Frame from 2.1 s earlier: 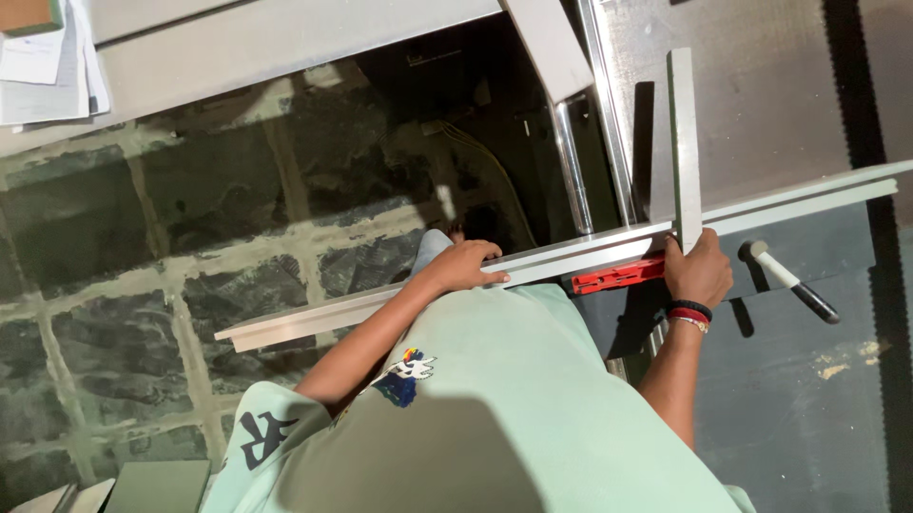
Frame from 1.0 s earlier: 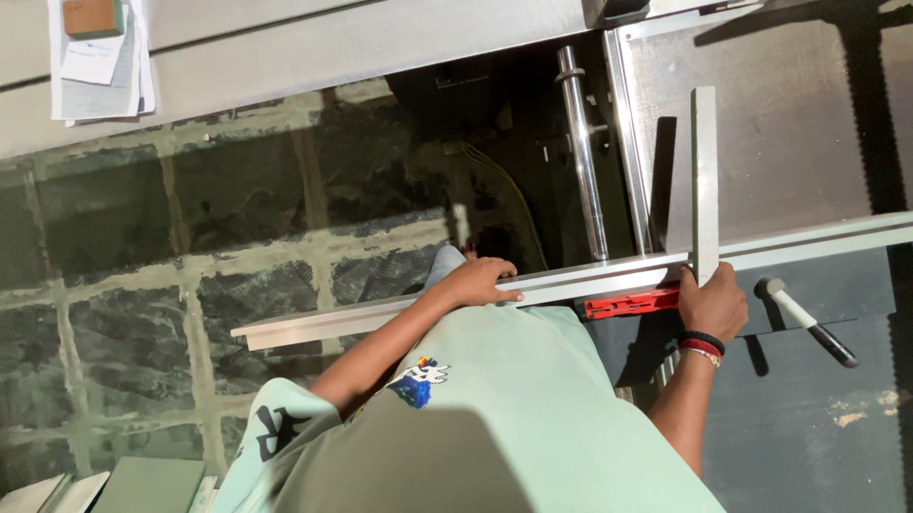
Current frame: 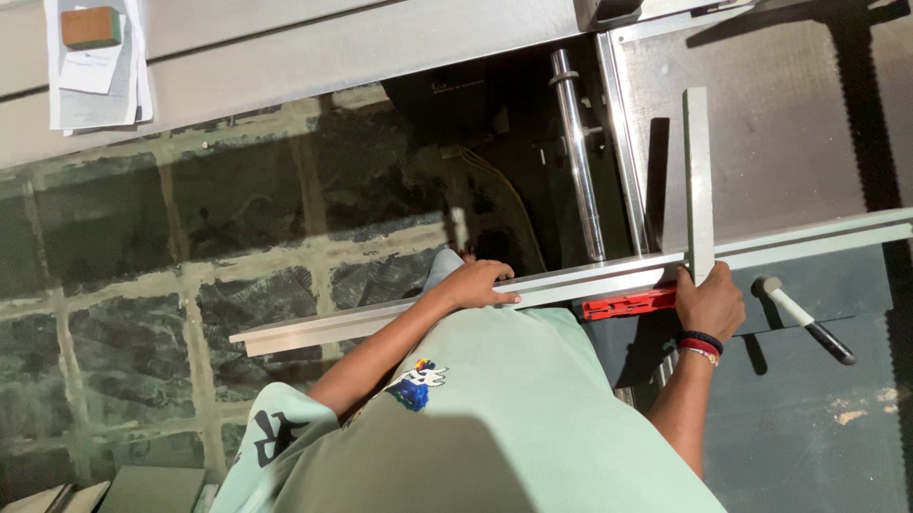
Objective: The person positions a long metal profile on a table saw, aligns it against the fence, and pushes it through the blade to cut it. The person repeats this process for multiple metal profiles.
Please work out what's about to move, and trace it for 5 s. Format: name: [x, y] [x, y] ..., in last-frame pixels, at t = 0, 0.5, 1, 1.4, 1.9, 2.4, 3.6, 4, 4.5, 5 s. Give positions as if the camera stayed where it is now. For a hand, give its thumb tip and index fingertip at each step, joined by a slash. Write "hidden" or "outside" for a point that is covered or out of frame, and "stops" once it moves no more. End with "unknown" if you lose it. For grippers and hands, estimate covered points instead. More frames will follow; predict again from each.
long aluminium fence profile: [579, 284] [580, 284] [580, 285] [579, 284] [579, 285] [574, 293] [571, 288] [566, 288] [562, 290] [558, 292]

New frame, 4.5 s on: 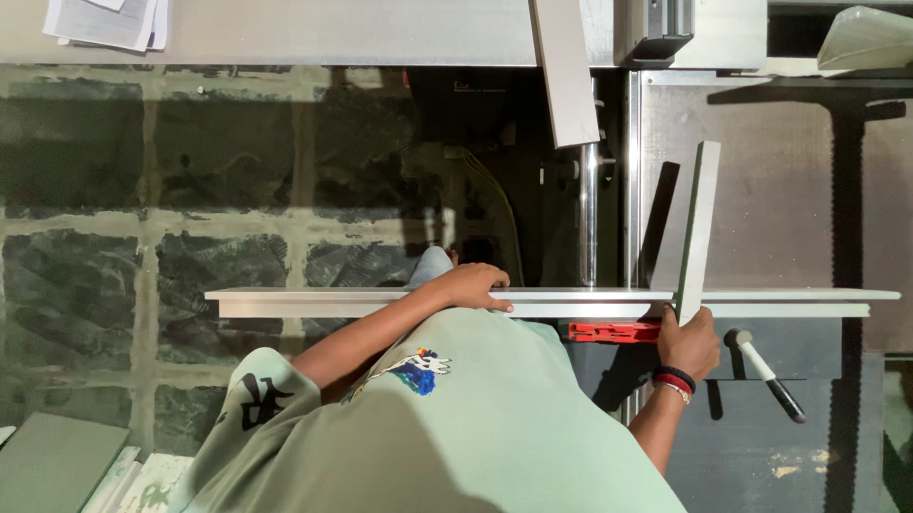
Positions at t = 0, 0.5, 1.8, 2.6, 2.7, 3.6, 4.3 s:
long aluminium fence profile: [556, 302] [553, 303] [556, 301] [558, 301] [559, 302] [570, 302] [579, 303]
short pale strip: [698, 232] [697, 235] [697, 230] [698, 228] [697, 227] [705, 226] [712, 254]

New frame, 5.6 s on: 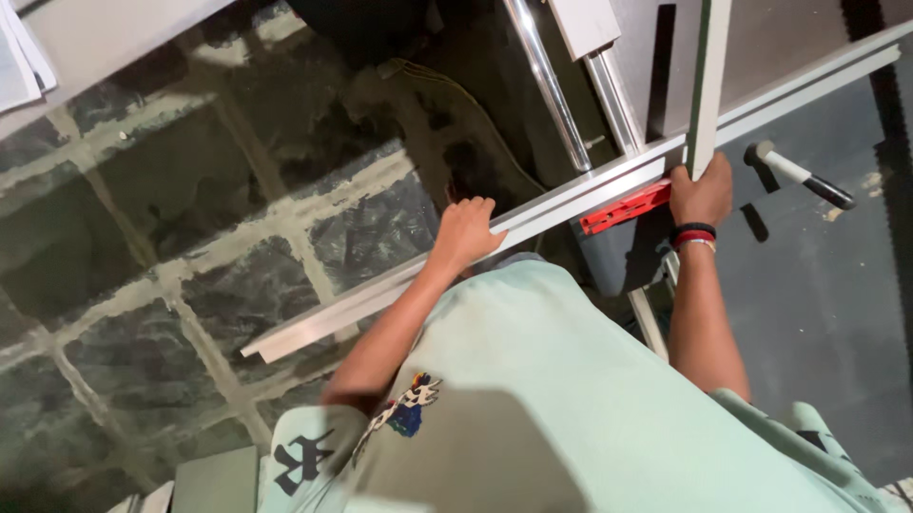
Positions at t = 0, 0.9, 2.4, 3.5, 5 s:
long aluminium fence profile: [571, 200] [569, 214] [586, 211] [575, 207] [577, 207]
short pale strip: [709, 74] [714, 87] [703, 61] [702, 50] [709, 60]
left hand: [504, 230]/[491, 211] [505, 246]/[492, 230] [513, 243]/[496, 225] [511, 240]/[495, 214] [519, 237]/[503, 212]
right hand: [684, 167]/[700, 166] [679, 187]/[699, 187] [691, 170]/[712, 169] [694, 161]/[717, 155] [696, 164]/[719, 161]

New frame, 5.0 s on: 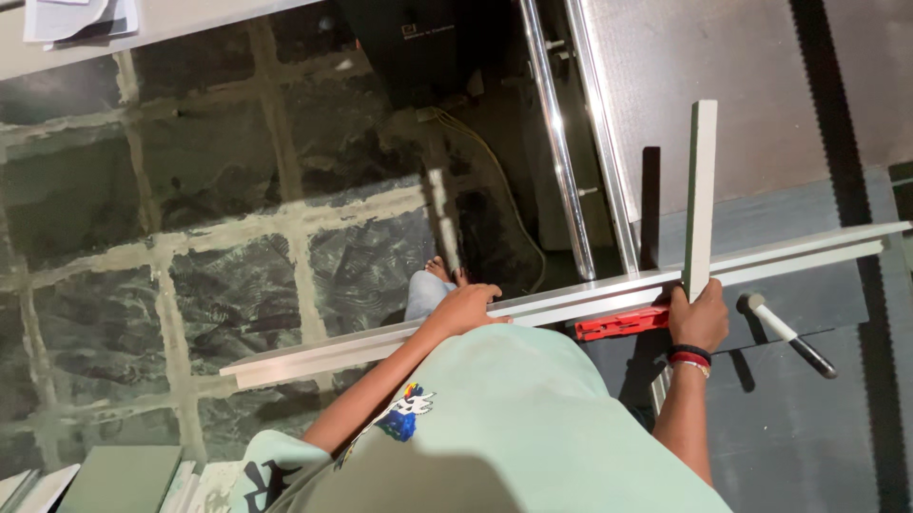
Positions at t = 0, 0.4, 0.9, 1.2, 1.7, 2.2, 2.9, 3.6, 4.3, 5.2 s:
long aluminium fence profile: [568, 305] [569, 304] [570, 303] [571, 300] [570, 301] [564, 300] [562, 299] [564, 297] [562, 293] [544, 300]
short pale strip: [700, 200] [699, 198] [697, 195] [698, 190] [691, 190] [691, 194] [685, 211] [685, 214] [685, 211] [687, 190]
left hand: [510, 323]/[498, 294] [511, 324]/[498, 295] [508, 325]/[496, 293] [509, 324]/[495, 292] [507, 321]/[495, 291] [505, 314]/[497, 283] [502, 306]/[489, 278] stops
right hand: [679, 286]/[698, 287] [678, 286]/[697, 287] [676, 283]/[696, 285] [677, 281]/[696, 283] [672, 278]/[693, 280] [673, 277]/[693, 276] [671, 275]/[691, 273] [670, 274]/[691, 275] [669, 271]/[690, 270] [662, 274]/[684, 272]

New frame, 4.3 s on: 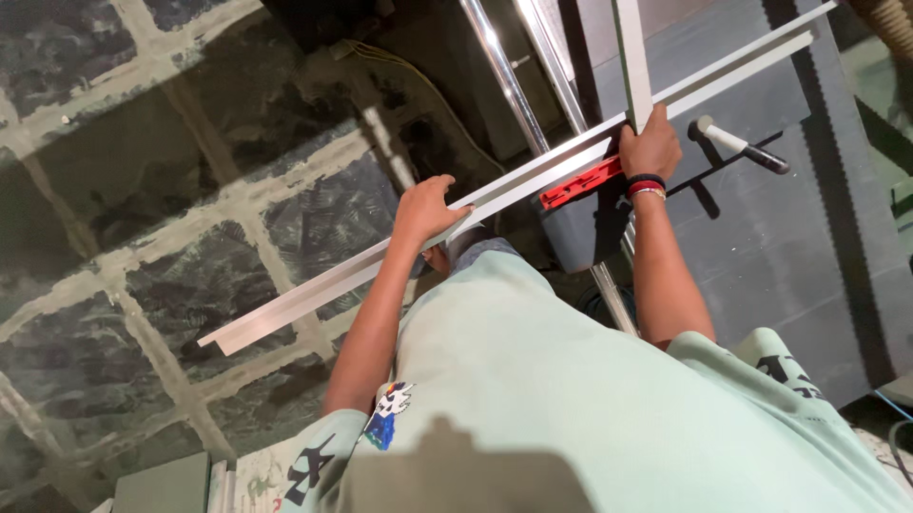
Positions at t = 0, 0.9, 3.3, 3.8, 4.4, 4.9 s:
long aluminium fence profile: [525, 180] [508, 192] [475, 213] [518, 182] [531, 169] [534, 171]
short pale strip: [632, 53] [630, 29] [634, 43] [644, 13] [644, 38] [647, 38]
left hand: [469, 209]/[450, 179] [466, 213]/[448, 187] [430, 224]/[411, 207] [439, 217]/[421, 197] [438, 214]/[424, 193] [440, 215]/[422, 189]
right hand: [629, 125]/[650, 117] [622, 132]/[645, 123] [610, 143]/[637, 139] [629, 120]/[652, 111] [636, 111]/[657, 104] [638, 112]/[660, 105]

